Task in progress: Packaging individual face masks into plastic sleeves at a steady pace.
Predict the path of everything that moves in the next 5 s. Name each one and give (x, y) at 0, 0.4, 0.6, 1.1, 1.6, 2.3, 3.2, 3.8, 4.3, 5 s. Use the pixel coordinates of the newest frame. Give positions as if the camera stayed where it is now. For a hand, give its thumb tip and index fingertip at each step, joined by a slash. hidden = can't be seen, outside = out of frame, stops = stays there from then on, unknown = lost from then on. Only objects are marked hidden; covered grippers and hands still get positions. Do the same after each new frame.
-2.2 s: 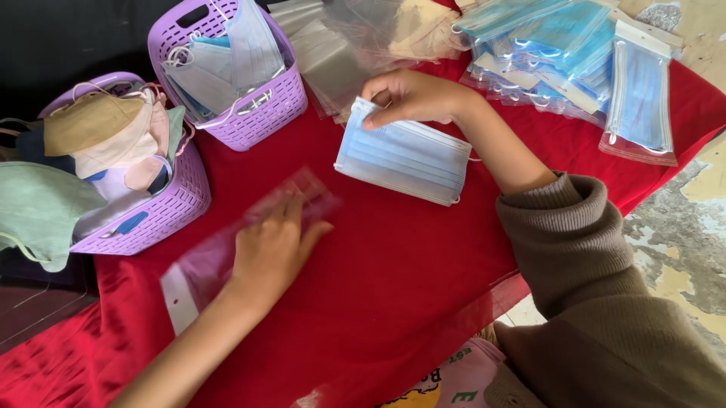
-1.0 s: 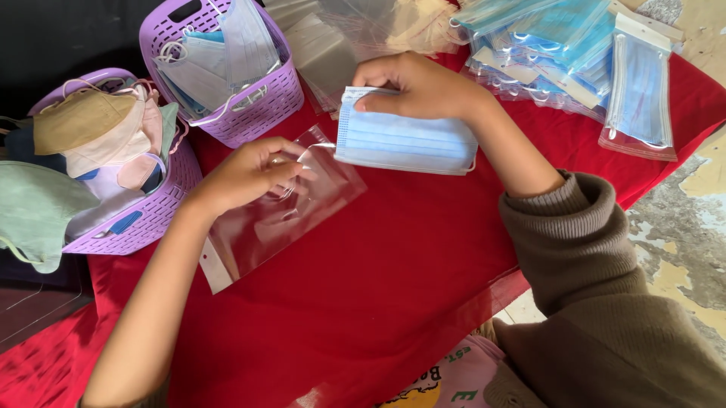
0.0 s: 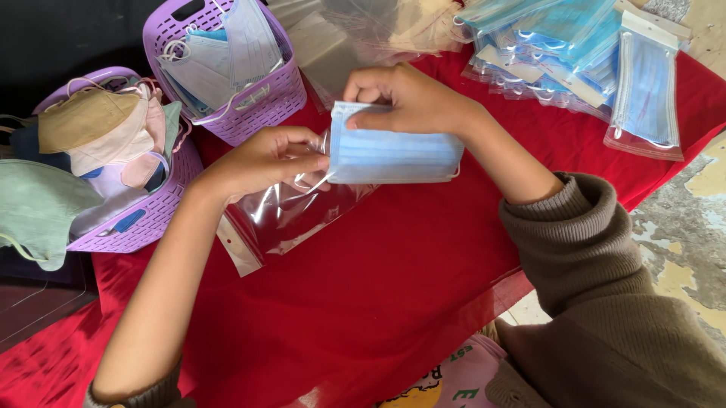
blue surgical mask: (395, 148) (399, 160) (397, 168) (384, 167) (368, 160) (358, 116) (340, 123) (333, 120) (326, 128) (328, 168)
clear plastic sleeve with white header: (295, 204) (288, 205) (300, 208) (311, 205) (325, 191) (330, 157) (330, 143) (327, 135) (319, 139) (323, 173)
left hand: (328, 164)/(330, 165) (329, 161)/(333, 163) (340, 165)/(314, 174) (341, 164)/(343, 169) (340, 150)/(330, 162) (328, 119)/(320, 136) (347, 83)/(348, 84) (347, 76)/(345, 72) (340, 98)/(331, 86) (294, 137)/(285, 123)
right hand: (348, 127)/(349, 116) (350, 153)/(314, 74) (348, 161)/(307, 86) (357, 152)/(314, 93) (369, 115)/(343, 78) (385, 78)/(372, 63) (363, 84)/(361, 83) (363, 78)/(359, 81) (362, 82)/(365, 96) (365, 94)/(354, 87)

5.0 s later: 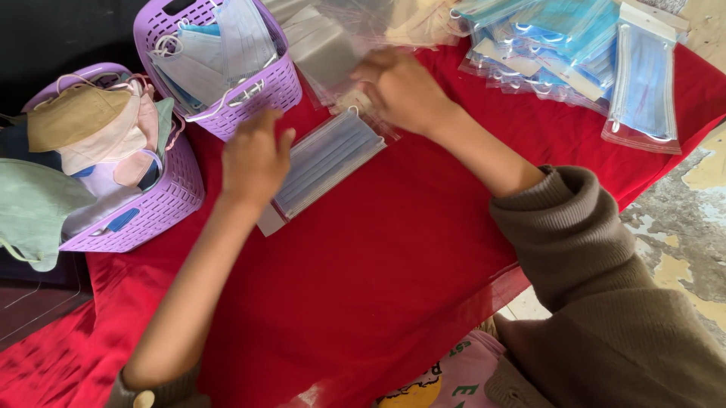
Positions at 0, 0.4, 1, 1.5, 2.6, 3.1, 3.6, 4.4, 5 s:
blue surgical mask: (324, 163) (320, 162) (340, 172) hidden (571, 14) stops
clear plastic sleeve with white header: (319, 168) (315, 165) (335, 172) hidden (572, 11) stops
pale blue surgical mask: (244, 37) (244, 37) (244, 37) (244, 37) (244, 37) (244, 37) (244, 31) (213, 22) (269, 16)
left hand: (289, 131)/(280, 117) (328, 173)/(299, 147) (335, 184)/(305, 133) (325, 176)/(301, 132) (327, 171)/(308, 133) (219, 46)/(224, 70) (243, 76)/(229, 70) (173, 44)/(159, 24) (263, 30)/(274, 32)
right hand: (361, 87)/(349, 80) (328, 163)/(313, 133) (345, 144)/(335, 134) unknown

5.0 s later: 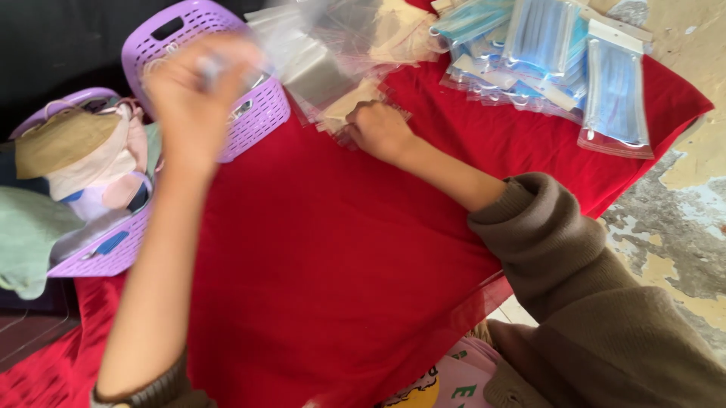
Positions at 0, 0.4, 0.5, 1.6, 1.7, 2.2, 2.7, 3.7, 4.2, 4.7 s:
pale blue surgical mask: (255, 54) (374, 253) (370, 259) (364, 260) (364, 260) (364, 260) (364, 260) (369, 262) (369, 259) (354, 223)
clear plastic sleeve with white header: hidden hidden hidden (299, 248) (293, 256) (290, 247) (249, 266) (266, 258) (266, 278) (296, 264)
left hand: (251, 62)/(262, 64) (319, 263)/(324, 262) (323, 282)/(329, 271) (288, 226)/(299, 226) (286, 227)/(293, 225) (307, 200)/(313, 198) (256, 175)/(292, 205) (261, 223)/(272, 223) (276, 240)/(283, 233) (300, 210)/(310, 195)
right hand: (351, 127)/(358, 132) (359, 129)/(359, 126) (356, 131)/(357, 127) (353, 171)/(328, 158) (342, 186)/(320, 171) (321, 182)/(304, 168) (316, 200)/(308, 197) (320, 239)/(323, 216) (327, 247)/(312, 213) (313, 194)/(311, 180)

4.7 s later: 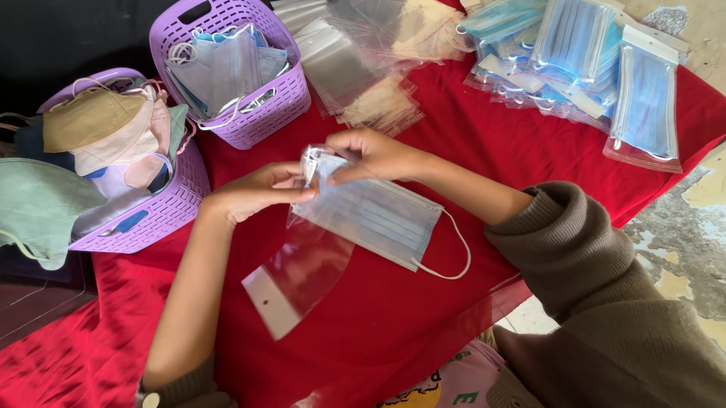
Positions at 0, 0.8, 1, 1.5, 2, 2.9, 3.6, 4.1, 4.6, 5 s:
pale blue surgical mask: (369, 214) (438, 113) (434, 135) (424, 158) (415, 168) (420, 177) (398, 184) (373, 130) (382, 123) (368, 144)
clear plastic sleeve with white header: (309, 252) (335, 217) (338, 232) (340, 247) (335, 247) (318, 235) (318, 243) (317, 224) stops
left hand: (316, 198)/(326, 183) (339, 177)/(349, 166) (350, 190)/(360, 181) (357, 193)/(367, 187) (354, 182)/(365, 183) (349, 176)/(363, 170) (345, 175)/(354, 167) (330, 154)/(338, 150) (334, 158)/(337, 143) (343, 174)/(340, 167)
right hand: (330, 183)/(328, 169) (405, 90)/(409, 70) (396, 124)/(391, 105) (384, 158)/(366, 131) (365, 159)/(353, 136) (373, 165)/(364, 146) (355, 153)/(337, 130) (407, 64)/(415, 62) (405, 86)/(401, 68) (380, 105)/(371, 86)

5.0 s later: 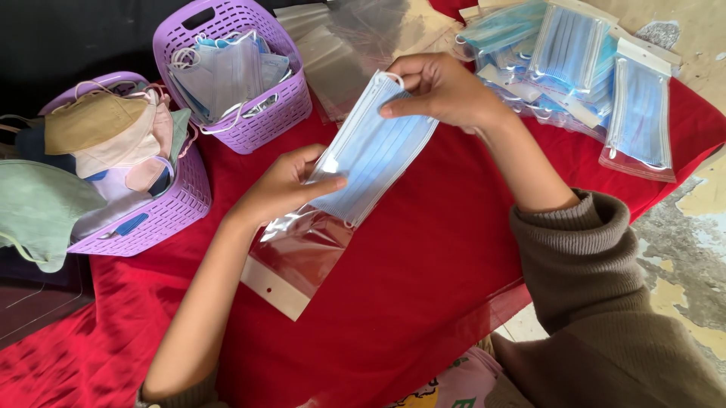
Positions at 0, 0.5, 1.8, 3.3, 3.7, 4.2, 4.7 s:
pale blue surgical mask: (370, 151) (354, 170) (360, 166) (353, 170) (351, 175) (345, 196) (370, 185)
clear plastic sleeve with white header: (316, 229) (327, 221) (344, 212) (341, 208) (343, 204) (343, 201) (365, 191)
left hand: (345, 180)/(342, 173) (344, 167)/(346, 169) (350, 161)/(354, 157) (347, 155)/(352, 151) (338, 149)/(352, 146) (334, 131)/(338, 119) (342, 153)/(312, 116)
right hand: (383, 113)/(374, 94) (362, 126)/(359, 113) (378, 90)/(375, 89) (367, 119)/(357, 99) (370, 118)/(361, 100) (349, 127)/(345, 126) (392, 112)/(398, 99)

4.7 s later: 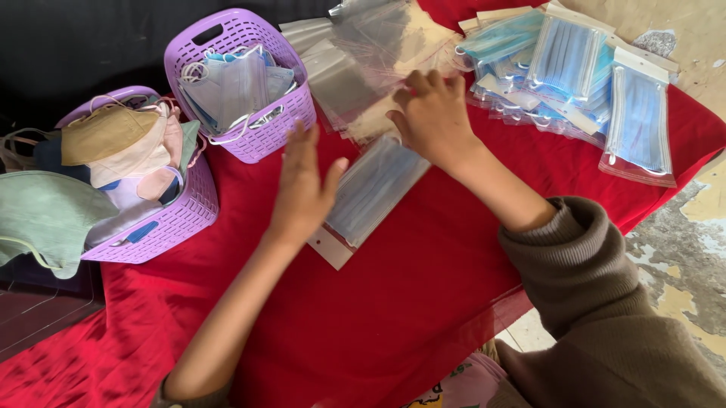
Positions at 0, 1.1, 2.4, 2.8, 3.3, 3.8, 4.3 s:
pale blue surgical mask: (372, 190) (404, 193) (495, 23) stops
clear plastic sleeve with white header: (368, 196) (394, 196) (497, 21) stops
grey-blue surgical mask: (238, 88) (238, 88) (238, 88) (238, 88) (240, 82) outside (407, 245)
left hand: (345, 159)/(315, 124) (404, 224)/(407, 173) (388, 197)/(388, 167) (236, 96)/(209, 95) (218, 116)/(206, 103) (229, 41)/(229, 39) (330, 247)/(347, 233)
right hand: (394, 119)/(399, 106) (413, 169)/(410, 159) (436, 113)/(435, 121) (427, 134)/(435, 134) (428, 113)/(429, 122) (412, 123)/(419, 118) (417, 100)/(413, 98)

